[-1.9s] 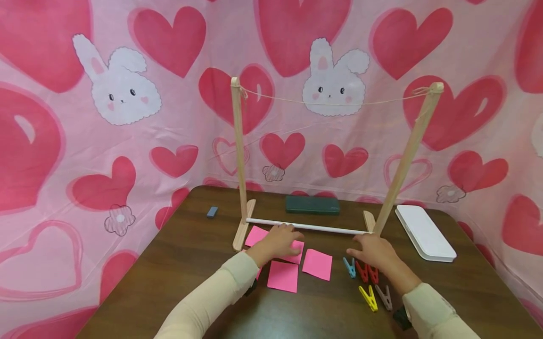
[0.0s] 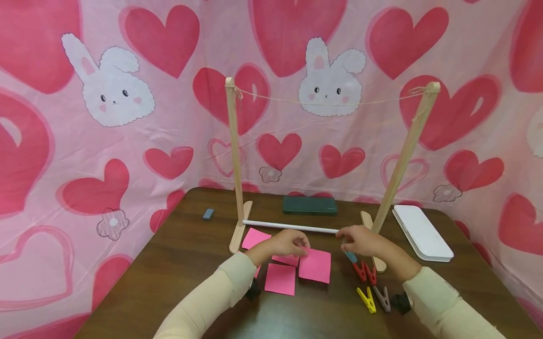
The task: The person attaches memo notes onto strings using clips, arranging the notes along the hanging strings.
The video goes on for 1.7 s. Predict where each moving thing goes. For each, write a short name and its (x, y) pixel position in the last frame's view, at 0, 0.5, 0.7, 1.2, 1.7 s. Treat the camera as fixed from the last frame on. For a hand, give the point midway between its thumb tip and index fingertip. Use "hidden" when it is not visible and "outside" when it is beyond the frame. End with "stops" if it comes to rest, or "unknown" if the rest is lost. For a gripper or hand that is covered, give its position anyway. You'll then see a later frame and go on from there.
pink memo note: (315, 266) (289, 187) (271, 160) (255, 127) (252, 118)
light blue clothespin: (350, 255) (326, 186) (307, 155) (270, 98) (255, 86)
left hand: (309, 255) (275, 186) (258, 164) (242, 135) (239, 126)
right hand: (341, 244) (323, 179) (306, 148) (268, 85) (255, 66)

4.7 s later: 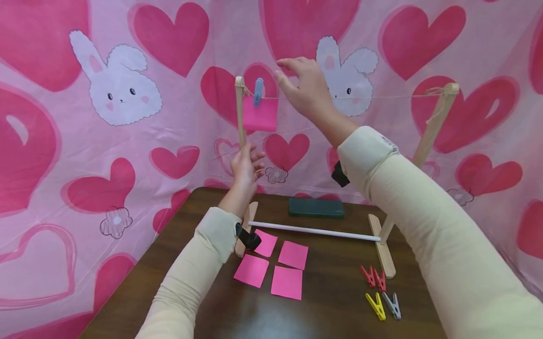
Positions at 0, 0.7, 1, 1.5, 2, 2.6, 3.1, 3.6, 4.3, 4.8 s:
pink memo note: (293, 255) (293, 255) (293, 255) (293, 255) (296, 255) (298, 252) (298, 250) (299, 250) (308, 223) (307, 194)
red clothespin: (368, 276) (368, 276) (368, 276) (368, 276) (372, 278) (373, 280) (374, 278) (373, 277) (352, 236) (341, 182)
left hand: (253, 144) (295, 225) (292, 249) (291, 253) (292, 255) (293, 251) (292, 246) (292, 249) (300, 229) (300, 198)
right hand: (275, 67) (343, 198) (361, 243) (368, 270) (367, 273) (365, 275) (369, 272) (368, 274) (345, 232) (337, 184)

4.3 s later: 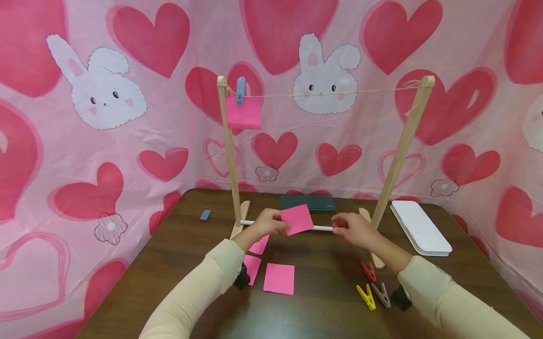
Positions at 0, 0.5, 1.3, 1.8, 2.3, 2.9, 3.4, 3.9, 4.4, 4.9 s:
pink memo note: (297, 219) (294, 191) (287, 148) (287, 133) (282, 123) (280, 117) (280, 115) (280, 115) (280, 120) (280, 119)
red clothespin: (339, 231) (326, 178) (303, 115) (291, 91) (286, 86) (282, 91) (279, 93) (277, 93) (279, 100) (279, 99)
left hand: (290, 226) (288, 196) (278, 150) (277, 134) (270, 124) (269, 116) (268, 114) (268, 115) (265, 119) (261, 128)
right hand: (334, 227) (323, 180) (299, 104) (287, 72) (283, 67) (277, 72) (275, 77) (274, 77) (276, 78) (281, 74)

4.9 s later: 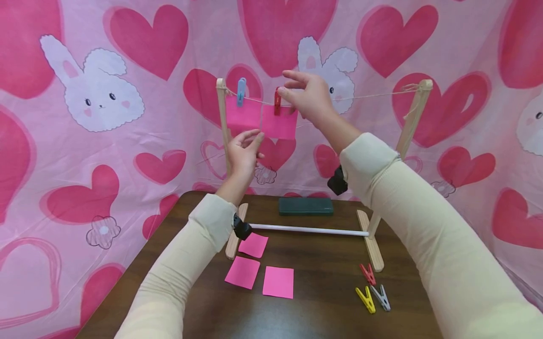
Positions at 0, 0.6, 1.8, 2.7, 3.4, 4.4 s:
pink memo note: (278, 282) (278, 282) (281, 282) (283, 278) (293, 265) (302, 182)
red clothespin: (368, 274) (368, 274) (368, 274) (370, 274) (366, 261) (346, 171)
left hand: (261, 130) (252, 173) (277, 279) (278, 277) (287, 263) (300, 182)
right hand: (281, 77) (326, 123) (364, 262) (364, 267) (360, 257) (343, 165)

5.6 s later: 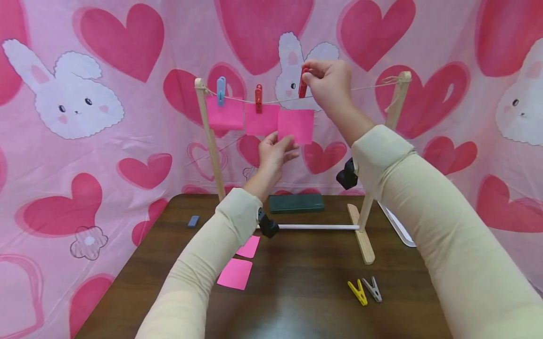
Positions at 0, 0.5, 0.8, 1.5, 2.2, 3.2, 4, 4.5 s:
red clothespin: (304, 83) (299, 91) (297, 95) (296, 99) stops
left hand: (290, 130) (292, 125) (291, 124) (291, 124) (288, 142) (250, 227) (241, 247) (244, 247)
right hand: (302, 64) (297, 74) (296, 78) (295, 83) (306, 78) (350, 193) (354, 281) (352, 289)

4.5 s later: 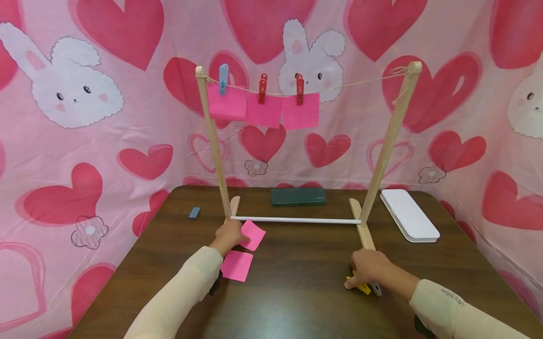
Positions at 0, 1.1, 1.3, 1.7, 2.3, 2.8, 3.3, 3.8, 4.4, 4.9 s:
pink memo note: (250, 235) (295, 209) (304, 188) (321, 157) (330, 128) (330, 117) (331, 113) stops
yellow clothespin: (360, 284) (349, 233) (351, 207) (356, 159) (351, 99) (339, 76) (336, 84) (334, 87) stops
left hand: (245, 240) (288, 213) (298, 196) (314, 168) (323, 139) (324, 128) (325, 124) (325, 122) (321, 121) (312, 127)
right hand: (353, 284) (346, 231) (350, 206) (357, 151) (354, 85) (340, 59) (336, 68) (333, 72) (332, 69) (344, 70)

